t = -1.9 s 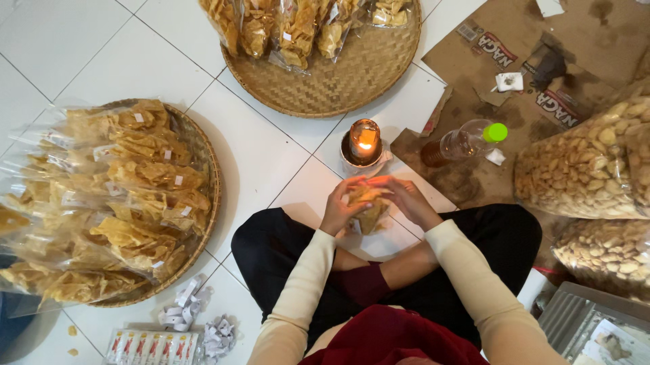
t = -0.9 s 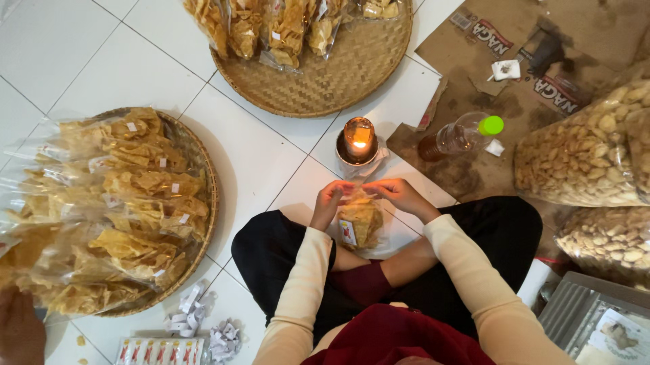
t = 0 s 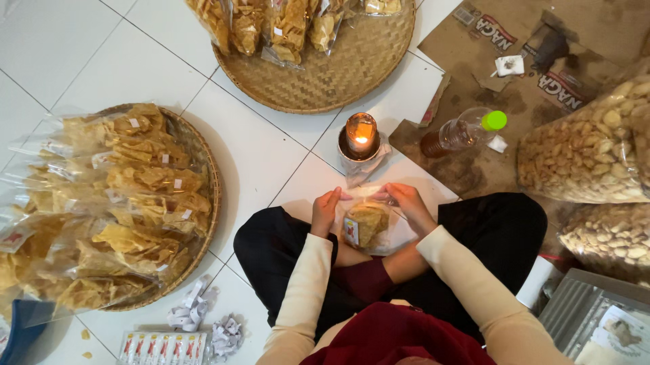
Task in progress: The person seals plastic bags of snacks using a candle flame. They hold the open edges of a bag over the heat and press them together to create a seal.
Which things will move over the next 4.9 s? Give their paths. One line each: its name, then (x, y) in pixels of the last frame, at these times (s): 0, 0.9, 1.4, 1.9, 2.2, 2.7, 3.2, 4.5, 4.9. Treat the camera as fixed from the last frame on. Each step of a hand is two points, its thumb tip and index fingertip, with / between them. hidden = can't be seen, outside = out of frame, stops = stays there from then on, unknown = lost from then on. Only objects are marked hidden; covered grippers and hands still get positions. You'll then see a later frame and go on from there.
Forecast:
clear plastic bag of yellow chips: (367, 221) (364, 219) (364, 221) (363, 203) (361, 189) (359, 186) (362, 179) stops
left hand: (339, 190)/(347, 195) (356, 195)/(356, 189) (361, 197)/(358, 193) (360, 175)/(358, 172) (360, 167)/(355, 165) (356, 163)/(352, 160) (354, 152)/(351, 150) stops
right hand: (389, 186)/(380, 191) (390, 194)/(383, 192) (372, 195)/(377, 188) (373, 174)/(373, 174) (370, 166)/(372, 166) (368, 163)/(369, 162) (375, 152)/(376, 148) stops

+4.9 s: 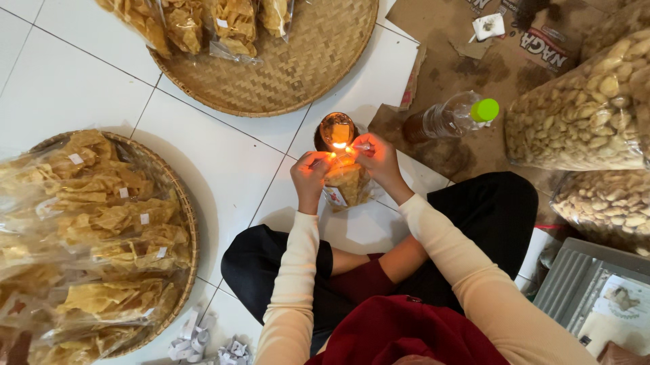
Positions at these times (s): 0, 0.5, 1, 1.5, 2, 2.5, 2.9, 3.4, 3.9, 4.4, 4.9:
clear plastic bag of yellow chips: (346, 182) (345, 181) (341, 178) (337, 180) (333, 182) (330, 184) (335, 185) (350, 183) (358, 178) stops
left hand: (330, 159)/(329, 157) (326, 160)/(324, 159) (322, 161)/(321, 160) (316, 162)/(316, 161) (311, 163)/(309, 161) (307, 165)/(306, 164) (322, 170)/(320, 168) (338, 173)/(336, 169) (339, 163)/(335, 161) stops
right hand: (354, 153)/(356, 147) (354, 151)/(354, 147) (352, 151)/(352, 146) (349, 151)/(349, 147) (346, 152)/(343, 150) (344, 155)/(340, 153) (356, 165)/(358, 155) (376, 165)/(375, 160) (367, 152)/(366, 150) (366, 145)/(365, 145) (372, 143)/(369, 143)

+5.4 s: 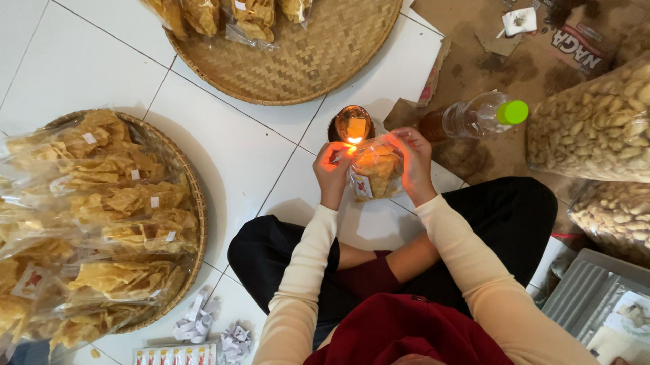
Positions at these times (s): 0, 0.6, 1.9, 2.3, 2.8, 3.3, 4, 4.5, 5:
clear plastic bag of yellow chips: (377, 170) (377, 168) (379, 166) (381, 166) (383, 163) (381, 177) (403, 203) outside outside
left hand: (351, 152)/(347, 149) (352, 153)/(346, 148) (351, 150)/(350, 148) (351, 149)/(352, 147) (355, 150)/(356, 148) (355, 162)/(353, 159) (329, 156)/(333, 154) (333, 165)/(324, 158) (341, 176)/(327, 157)
right hand: (394, 136)/(394, 135) (398, 136)/(397, 137) (411, 138)/(409, 139) (415, 141)/(412, 140) (406, 139)/(416, 130) (387, 164)/(392, 163) (437, 201)/(435, 196) outside outside

